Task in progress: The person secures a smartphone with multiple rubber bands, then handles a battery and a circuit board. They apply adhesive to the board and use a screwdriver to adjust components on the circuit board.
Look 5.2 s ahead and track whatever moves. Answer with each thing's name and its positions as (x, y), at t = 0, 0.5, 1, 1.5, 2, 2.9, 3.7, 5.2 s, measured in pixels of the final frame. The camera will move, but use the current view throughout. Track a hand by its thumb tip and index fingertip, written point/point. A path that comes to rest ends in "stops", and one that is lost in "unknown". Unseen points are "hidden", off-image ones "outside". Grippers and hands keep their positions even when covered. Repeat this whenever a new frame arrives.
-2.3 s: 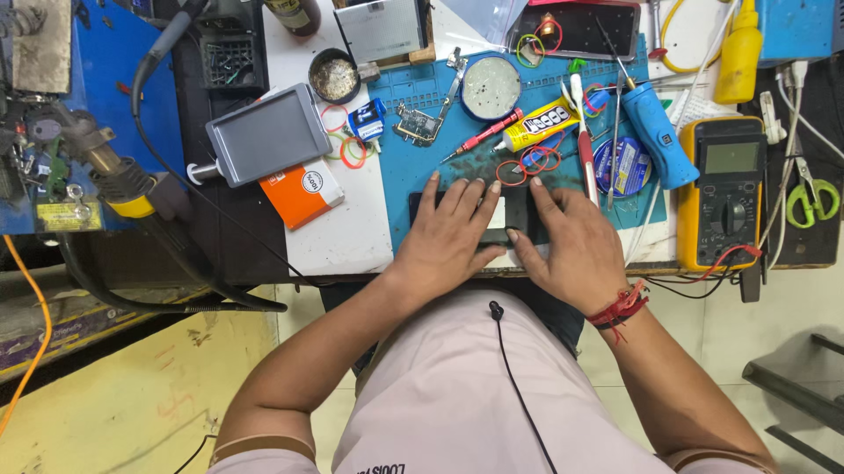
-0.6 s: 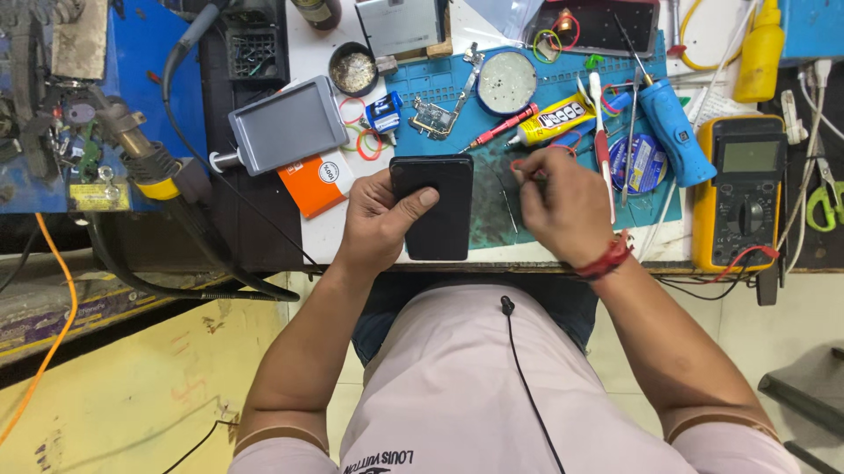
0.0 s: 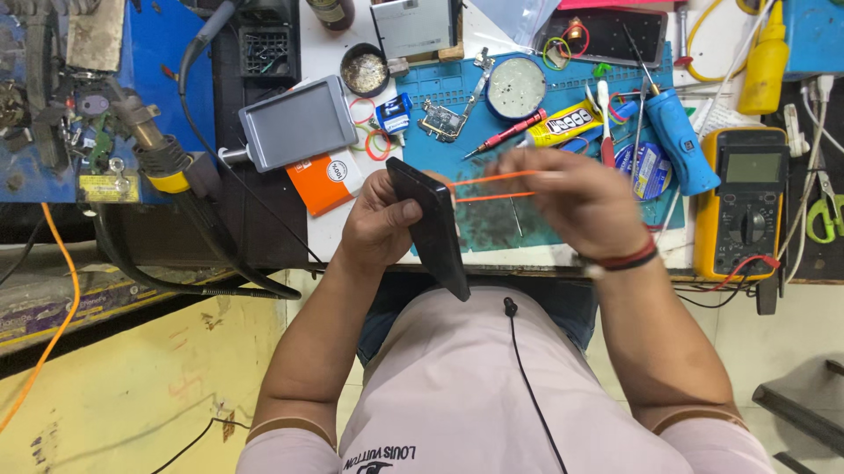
black smartphone: (430, 228) (478, 217) (395, 194) (430, 224) (429, 208) (436, 203) (461, 208) (472, 211)
orange rubber band: (491, 187) (538, 212) (575, 144) (457, 195) (469, 156) (402, 168) (400, 200) hidden
pink rubber band: (556, 160) (556, 160) (556, 160) (556, 160) (556, 160) (556, 160) (481, 217) (539, 224)
left hand: (415, 210)/(436, 192) (484, 219)/(493, 203) (376, 150)/(385, 129) (443, 216)/(463, 186) (429, 171)/(445, 155) (410, 182)/(413, 160) (470, 242)/(455, 187) (495, 241)/(471, 171)
right hand: (543, 170)/(533, 187) (516, 293)/(507, 134) (715, 137)/(715, 101) (474, 163)/(466, 111) (616, 181)/(591, 191) (487, 235)/(486, 215) (501, 221)/(503, 203) (513, 239)/(533, 190)

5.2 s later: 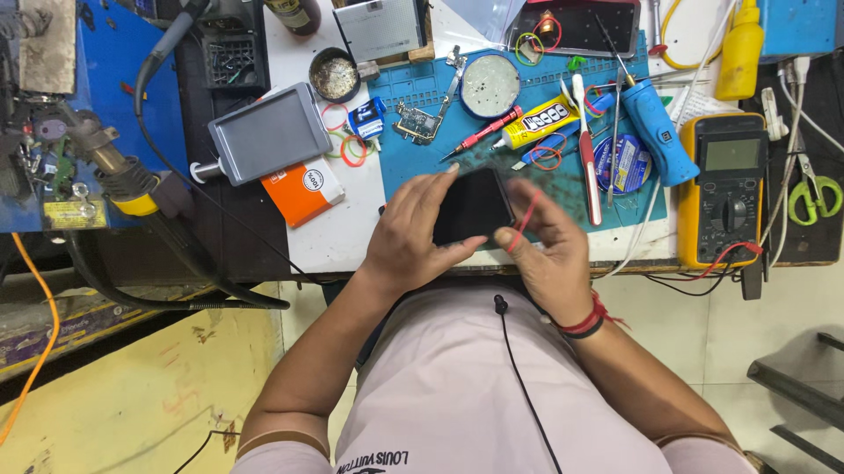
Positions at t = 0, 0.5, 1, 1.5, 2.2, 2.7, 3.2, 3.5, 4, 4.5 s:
black smartphone: (455, 211) (470, 238) (462, 235) (481, 234) (436, 230) (438, 264) (465, 212) (446, 263) (441, 247) (442, 253)
orange rubber band: hidden (444, 217) (440, 200) (433, 235) (422, 289) (403, 305) (469, 278) (382, 297) (410, 306) (411, 312)
pink rubber band: (524, 221) (519, 241) (528, 247) (547, 249) (500, 208) (473, 216) (480, 171) (484, 244) (465, 197) (466, 201)
left hand: (480, 240)/(451, 170) (458, 257)/(475, 234) (474, 255)/(491, 237) (493, 248)/(501, 220) (444, 209)/(449, 189) (483, 255)/(497, 213) (465, 188)/(473, 166) (476, 272)/(448, 253) (461, 208)/(472, 202) (463, 211)/(472, 207)
right hand: (498, 237)/(518, 186) (492, 254)/(502, 218) (503, 266)/(509, 243) (504, 297)/(537, 197) (586, 226)/(534, 149) (493, 208)/(462, 185) (561, 176)/(569, 106) (496, 247)/(485, 219) (506, 231)/(502, 215) (505, 219)/(503, 210)

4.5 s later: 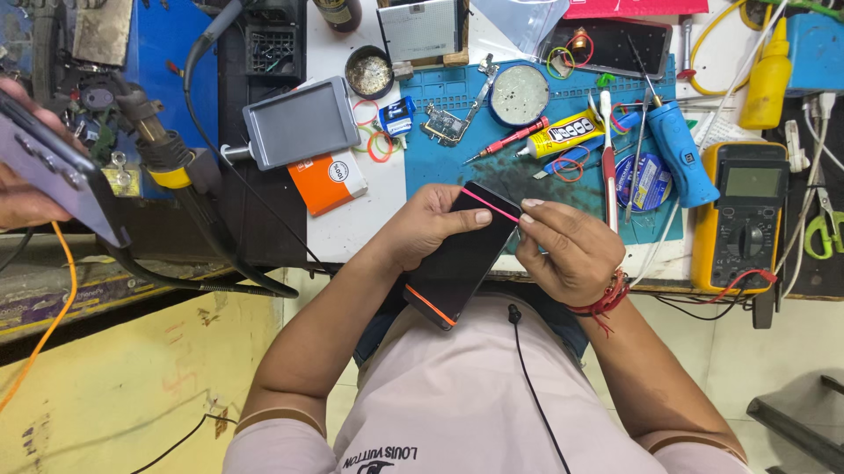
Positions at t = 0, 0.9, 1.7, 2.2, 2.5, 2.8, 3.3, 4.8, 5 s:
black smartphone: (462, 254) (507, 226) (519, 218) (531, 213) stops
lavender smartphone: (55, 165) (55, 165) (277, 244) (440, 230) (449, 225) (455, 229) (470, 225) (473, 234) (459, 242)
orange rubber band: (430, 305) (540, 276) (554, 250) (567, 227) stops
pink rubber band: (491, 205) (464, 199) (470, 198) (465, 185) stops
left hand: (485, 216)/(494, 214) (390, 237)/(364, 227) (282, 179)/(360, 135) (378, 188)/(477, 179) (391, 193)/(474, 178) (442, 205)/(459, 183) (457, 215)/(459, 195) (465, 269)/(476, 210) (459, 279)/(466, 186)
right hand: (527, 226)/(527, 217) (528, 219)/(522, 203) (527, 223)/(533, 215) (532, 252)/(526, 245) (487, 279)/(505, 239) (467, 280)/(476, 233) (500, 255)/(504, 229) (530, 235)/(498, 238) (521, 233)/(487, 239)

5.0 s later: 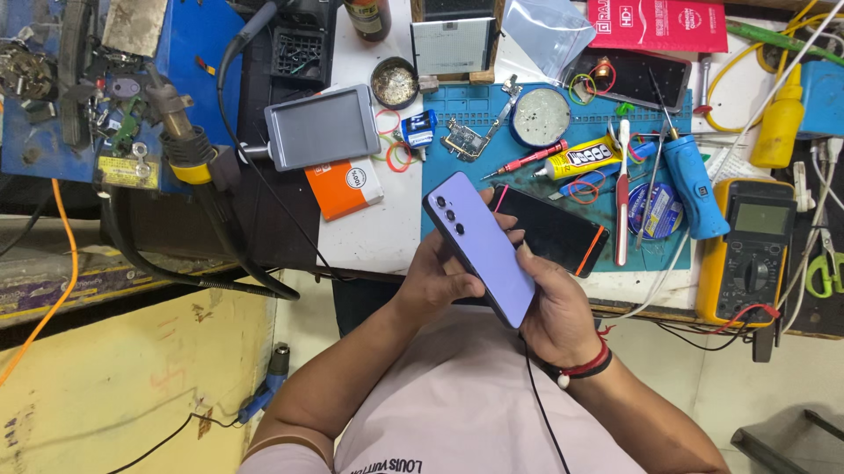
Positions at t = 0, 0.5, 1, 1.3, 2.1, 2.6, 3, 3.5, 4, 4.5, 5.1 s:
black smartphone: (547, 229) (547, 229) (547, 229) (547, 229) (548, 227) (522, 279) (486, 230) (481, 227) (481, 227) (495, 239) (513, 255)
lavender smartphone: (480, 250) (475, 245) (478, 247) (451, 237) (79, 233) hidden hidden hidden hidden hidden hidden
orange rubber band: (589, 250) (589, 250) (589, 250) (589, 250) (576, 287) (569, 307) (536, 227) (534, 218) (534, 218) (545, 233) (549, 264)
pink rubber band: (501, 198) (501, 198) (501, 198) (501, 198) (516, 199) (483, 210) (461, 218) (433, 228) (433, 228) hidden hidden
orange rubber band: hidden hidden hidden (589, 190) (589, 190) (589, 190) (585, 194) (514, 253) (564, 279) (573, 235) (531, 273)
left hand: (479, 288)/(487, 195) (481, 281)/(468, 196) (494, 280)/(467, 198) (461, 266)/(442, 191) (87, 222)/(140, 149) (511, 290)/(542, 227) (491, 267)/(484, 199) (523, 271)/(520, 224) (514, 284)/(519, 277) (482, 270)/(489, 220) (498, 279)/(519, 221)
right hand: (537, 245)/(501, 248) (545, 235)/(487, 255) (544, 235)/(487, 255) (536, 245)/(479, 258) (540, 268)/(582, 204) (539, 264)/(531, 250) (575, 208)/(585, 197) (531, 257)/(531, 245) (545, 295)/(534, 279) (527, 259)/(591, 184) (521, 311)/(524, 252)

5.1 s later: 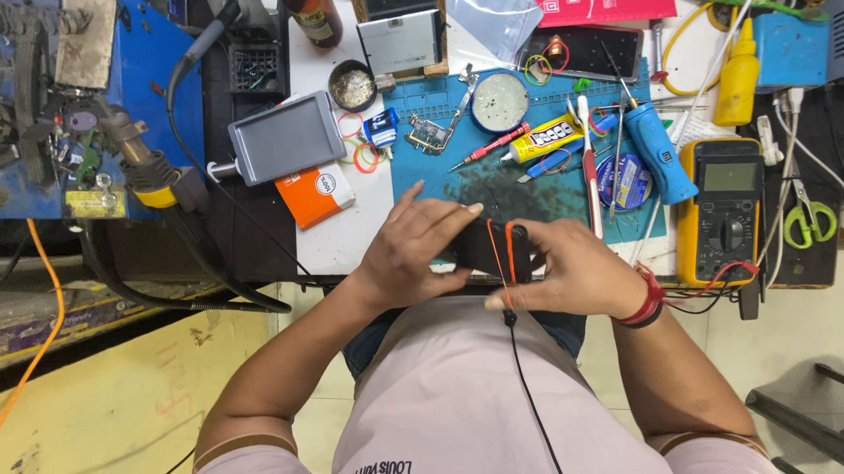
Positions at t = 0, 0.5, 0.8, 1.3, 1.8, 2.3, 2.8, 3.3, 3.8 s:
black smartphone: (477, 245) (418, 163) (495, 285) (448, 206) (476, 182) (470, 247) (447, 218) (437, 211) (451, 213)
orange rubber band: (510, 250) (413, 112) (538, 307) (484, 195) (509, 155) (511, 267) (468, 193) (387, 211) (399, 208)
pink rubber band: hidden (428, 243) hidden hidden hidden hidden hidden (489, 210) (501, 203)
orange rubber band: (497, 261) (479, 189) (512, 255) (456, 206) (486, 187) (481, 246) (451, 219) (416, 210) (430, 218)
left hand: (470, 270)/(479, 211) (431, 184)/(419, 128) (474, 301)/(506, 246) (457, 243)/(442, 165) (483, 223)/(462, 147) (455, 274)/(483, 214) (469, 254)/(450, 195) (445, 240)/(447, 238) (388, 218)/(398, 209)
right hand: (493, 300)/(491, 241) (606, 254)/(650, 203) (510, 153)/(496, 132) (514, 199)/(509, 191) (510, 232)/(549, 138) (515, 234)/(513, 230) (547, 176)/(536, 172) (544, 172)/(546, 164) (544, 177)/(552, 163)

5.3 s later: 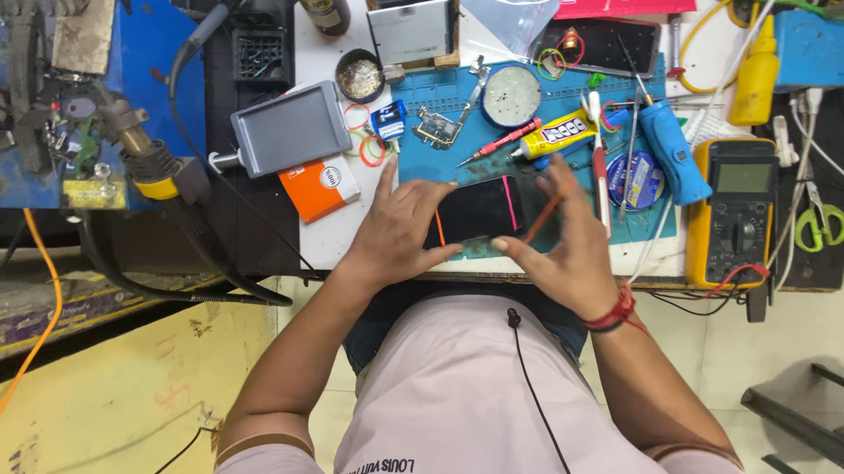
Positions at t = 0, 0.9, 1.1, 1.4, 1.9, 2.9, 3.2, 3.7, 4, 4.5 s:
black smartphone: (459, 215) (404, 149) (417, 153) (486, 281) (499, 281) (472, 251) (471, 259) (482, 216) stops
orange rubber band: hidden (405, 222) (418, 236) hidden hidden hidden hidden (452, 283) (451, 285) (456, 289)
pink rubber band: (509, 203) (405, 87) (419, 92) (539, 299) (548, 298) (518, 279) (521, 282) (506, 168) stops
orange rubber band: (439, 228) hidden hidden hidden hidden hidden hidden (457, 237) (455, 239) (459, 243)
thin orange rubber band: (542, 217) (497, 192) (468, 193) (503, 251) (509, 240) (482, 250) (482, 257) (483, 211) stops
left hand: (458, 252)/(451, 185) (422, 178)/(413, 126) (429, 186)/(418, 126) (464, 299)/(498, 242) (472, 291)/(508, 236) (454, 273)/(481, 219) (458, 284)/(480, 224) (486, 248)/(481, 204) (485, 249)/(480, 207) (491, 253)/(479, 205)
right hand: (495, 245)/(555, 162) (601, 301)/(558, 264) (587, 293)/(677, 183) (496, 196)/(506, 130) (501, 167)/(484, 150) (514, 241)/(507, 230) (511, 251)/(495, 227) (494, 235)/(511, 218) (490, 233)/(505, 222) (502, 232)/(512, 218)

